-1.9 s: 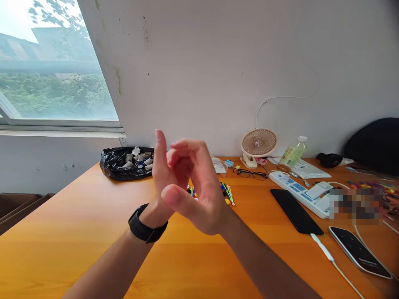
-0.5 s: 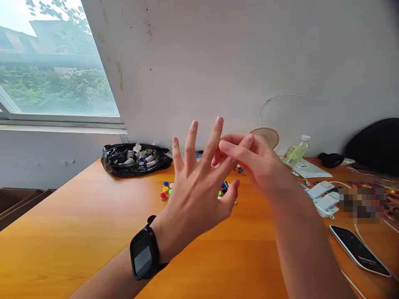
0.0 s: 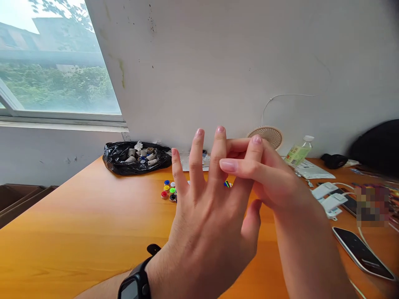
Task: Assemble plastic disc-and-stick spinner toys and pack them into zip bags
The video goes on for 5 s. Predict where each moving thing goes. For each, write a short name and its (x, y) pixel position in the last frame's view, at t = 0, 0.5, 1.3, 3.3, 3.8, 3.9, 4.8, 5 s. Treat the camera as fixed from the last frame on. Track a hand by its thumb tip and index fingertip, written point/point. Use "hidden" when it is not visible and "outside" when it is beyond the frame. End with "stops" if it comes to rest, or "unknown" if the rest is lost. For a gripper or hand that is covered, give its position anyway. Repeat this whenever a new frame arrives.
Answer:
left hand: (246, 196)/(263, 144) (250, 198)/(270, 144) (265, 209)/(293, 148) (169, 191)/(173, 189) (169, 183)/(170, 183) (172, 175)/(174, 174) (179, 181)/(175, 181) (179, 180)/(174, 183)
right hand: (217, 163)/(217, 174) (220, 187)/(218, 186) (227, 183)/(223, 186) unknown

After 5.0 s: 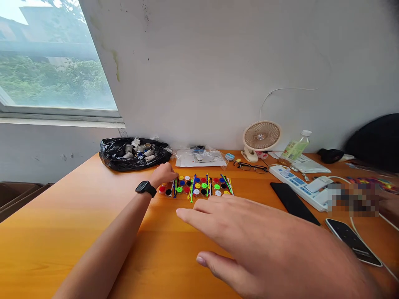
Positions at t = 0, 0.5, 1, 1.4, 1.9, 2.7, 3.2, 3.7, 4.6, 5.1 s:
green plastic disc: hidden hidden (186, 194) (191, 202) (196, 205) (199, 215) (200, 213) (201, 212) (196, 205) (196, 208)
green plastic stick: (175, 184) (178, 173) (197, 191) (199, 202) (192, 206) (194, 218) (196, 221) (203, 220) (197, 212) (196, 211)
left hand: (177, 176)/(172, 179) (181, 160)/(175, 168) (196, 191)/(198, 196) (200, 208)/(198, 200) (201, 213)/(203, 202) (204, 220)/(207, 214) (202, 217)/(206, 212) (200, 216)/(197, 208) (194, 203)/(197, 200) (195, 205)/(198, 201)
right hand: (200, 255)/(185, 223) (202, 216)/(190, 199) (202, 194)/(203, 195) (204, 202)/(200, 197) (202, 207)/(202, 211) (208, 217)/(205, 220) (210, 209)/(206, 213) (217, 210)/(220, 181) (225, 197)/(224, 227) (214, 207)/(215, 208)

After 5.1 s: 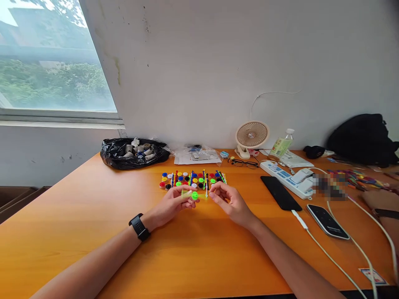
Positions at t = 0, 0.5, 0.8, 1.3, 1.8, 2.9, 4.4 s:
green plastic disc: (195, 196) (197, 202) (198, 203) (198, 204) (199, 204) (221, 193) (242, 202)
green plastic stick: (195, 196) (198, 204) (200, 204) (200, 206) (198, 205) (219, 191) (244, 204)
left hand: (193, 193)/(196, 191) (197, 199)/(199, 199) (198, 199)/(198, 200) (198, 200)/(198, 202) (199, 200)/(198, 204) (180, 182)/(180, 183) (171, 180)/(172, 179)
right hand: (210, 194)/(211, 196) (206, 201)/(206, 198) (205, 204)/(206, 199) (204, 207)/(203, 208) (204, 207)/(203, 208) (222, 196)/(229, 200) (234, 192)/(242, 197)

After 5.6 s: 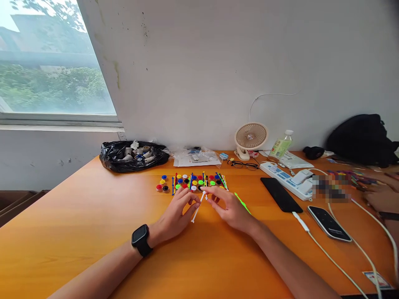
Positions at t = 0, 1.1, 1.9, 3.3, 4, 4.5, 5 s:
green plastic disc: (243, 204) (243, 204) (243, 204) (243, 204) (243, 204) (240, 202) (216, 209)
green plastic stick: (243, 204) (243, 204) (243, 204) (243, 204) (243, 204) (237, 200) (215, 210)
white plastic disc: (193, 203) (197, 202) (196, 205) (198, 201) (200, 201) (196, 198) (192, 198)
left hand: (197, 203)/(198, 207) (201, 206)/(200, 201) (201, 208)/(201, 199) (199, 201)/(198, 200) (200, 200)/(201, 197) (197, 198)/(197, 198) (193, 194)/(193, 194)
right hand: (210, 200)/(201, 191) (205, 203)/(204, 208) (206, 204)/(204, 208) (222, 191)/(226, 215) (258, 166)/(249, 184) (232, 204)/(238, 204) (214, 212)/(215, 209)

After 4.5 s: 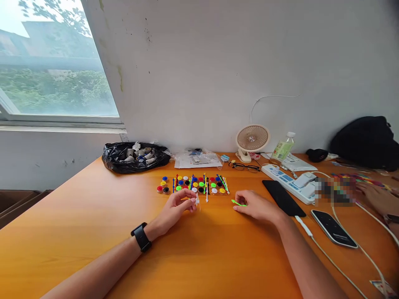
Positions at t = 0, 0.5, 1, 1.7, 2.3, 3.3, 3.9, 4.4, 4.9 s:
green plastic disc: (241, 204) (216, 212) (211, 211) stops
green plastic stick: (238, 203) (215, 212) (212, 211) stops
right hand: (233, 207)/(239, 206) (214, 214)/(216, 211) (209, 203)/(210, 197) (233, 190)/(235, 214) (233, 189)/(229, 216) (213, 197)/(212, 200) (215, 196)/(215, 200) (212, 210)/(211, 213) (215, 201)/(211, 183)

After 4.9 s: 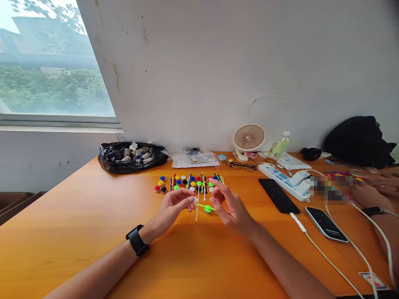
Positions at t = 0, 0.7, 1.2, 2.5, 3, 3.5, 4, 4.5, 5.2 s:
green plastic disc: (208, 208) (208, 208) (208, 208) (208, 208) (206, 210) (240, 201) hidden hidden hidden
green plastic stick: (207, 208) (207, 208) (207, 208) (207, 208) (205, 210) (243, 207) (252, 198) (261, 213) hidden
white plastic disc: (196, 200) (197, 198) (193, 196) (196, 209) (200, 210) (237, 201) (246, 195) hidden hidden
white plastic stick: (198, 203) (199, 201) (194, 197) (197, 209) (197, 202) (235, 199) (246, 192) hidden hidden
blue plastic stick: (171, 184) (171, 184) (171, 184) (171, 184) (171, 184) (171, 184) (171, 184) (171, 187) (157, 174)
left hand: (194, 197)/(195, 197) (197, 197)/(197, 196) (193, 194)/(194, 193) (199, 204)/(198, 209) (192, 203)/(193, 205) (164, 178)/(163, 178) (165, 183)/(164, 183) (171, 186)/(171, 187) (154, 171)/(154, 171)
right hand: (213, 200)/(209, 181) (216, 198)/(225, 216) (218, 195)/(225, 213) (201, 210)/(200, 196) (203, 214)/(197, 212) (240, 204)/(238, 202) (245, 197)/(245, 194) (236, 181)/(237, 183) (232, 182)/(230, 185)

